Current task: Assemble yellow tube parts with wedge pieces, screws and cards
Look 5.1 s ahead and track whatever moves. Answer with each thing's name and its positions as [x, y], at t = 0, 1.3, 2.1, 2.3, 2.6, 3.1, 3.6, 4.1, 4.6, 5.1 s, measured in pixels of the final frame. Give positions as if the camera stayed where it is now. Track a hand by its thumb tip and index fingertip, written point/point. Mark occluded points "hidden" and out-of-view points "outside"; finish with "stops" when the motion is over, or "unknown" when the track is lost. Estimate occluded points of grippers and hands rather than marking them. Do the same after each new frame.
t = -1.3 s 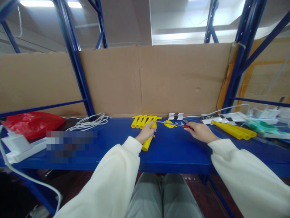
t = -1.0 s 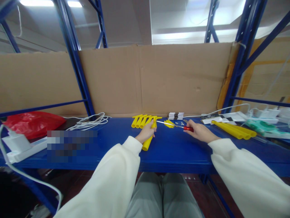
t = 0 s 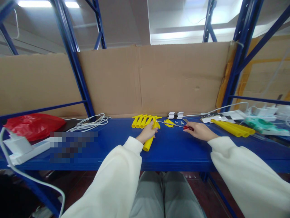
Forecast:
yellow T-shaped tube handle: [150, 137] [150, 137] [151, 137] [151, 138] [153, 137] [154, 136] [158, 137] [158, 137] [163, 135] [163, 134]
red-handled screwdriver: [179, 126] [179, 126] [179, 126] [179, 127] [180, 127] [183, 127] [187, 127] [189, 126] [189, 130] [187, 129]
left hand: [157, 128]/[156, 121] [158, 128]/[155, 120] [158, 128]/[155, 121] [158, 128]/[155, 121] [158, 128]/[156, 121] [162, 130]/[158, 121] [158, 129]/[158, 123] [164, 133]/[165, 135] [168, 138]/[167, 131] [169, 137]/[166, 128]
right hand: [184, 128]/[186, 129] [185, 128]/[186, 127] [185, 129]/[185, 129] [185, 129]/[184, 130] [186, 129]/[185, 130] [189, 128]/[188, 128] [192, 128]/[192, 128] [194, 126]/[193, 126] [196, 129]/[194, 131] [191, 129]/[188, 126]

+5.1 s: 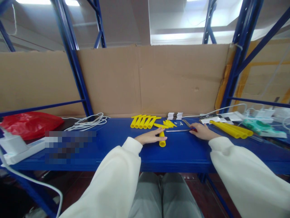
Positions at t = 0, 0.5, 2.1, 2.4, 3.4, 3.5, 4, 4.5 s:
yellow T-shaped tube handle: [162, 135] [162, 135] [162, 135] [162, 135] [161, 129] [159, 126] [150, 121] [149, 121]
black and white packaging card: hidden [175, 114] hidden [176, 110] [178, 105] [177, 105] [167, 115] [167, 120]
left hand: [168, 138]/[165, 129] [168, 136]/[165, 128] [156, 122]/[160, 122] [161, 117]/[162, 119] [164, 125]/[163, 127] [161, 123]/[161, 124] [151, 116]/[151, 116] [145, 116]/[145, 116]
right hand: [190, 130]/[187, 127] [179, 119]/[179, 114] unknown

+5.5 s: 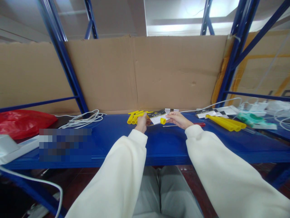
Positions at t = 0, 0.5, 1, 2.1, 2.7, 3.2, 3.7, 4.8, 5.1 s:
yellow T-shaped tube handle: [160, 120] [164, 122] [169, 123] [170, 128] [171, 130] [169, 129] [169, 131] [170, 129] [177, 123]
black and white packaging card: [158, 116] [158, 115] [159, 113] [158, 119] [157, 120] [155, 119] [156, 121] [158, 114] [167, 104]
right hand: [163, 116]/[167, 116] [164, 115]/[168, 115] [165, 113]/[171, 114] [162, 116]/[167, 116] [160, 124]/[162, 119] [159, 124]/[160, 119] [160, 126]/[157, 122] [161, 125]/[156, 121] [168, 115]/[165, 111]

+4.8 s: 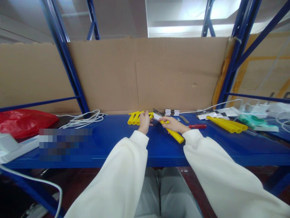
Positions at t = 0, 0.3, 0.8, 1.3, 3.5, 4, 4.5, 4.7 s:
yellow T-shaped tube handle: [171, 130] [177, 124] [225, 116] [215, 122] hidden hidden [218, 124] [218, 124]
black and white packaging card: [158, 115] [168, 105] [216, 102] [204, 110] hidden hidden [202, 113] [202, 113]
left hand: [147, 112]/[148, 111] [146, 113]/[147, 111] [147, 114]/[148, 112] [148, 114]/[150, 113] [149, 114]/[150, 113] [149, 114]/[150, 113] [157, 121]/[159, 123] [157, 122]/[159, 125]
right hand: [161, 125]/[157, 122] [169, 116]/[165, 112] [215, 112]/[211, 110] [207, 119]/[202, 116] unknown

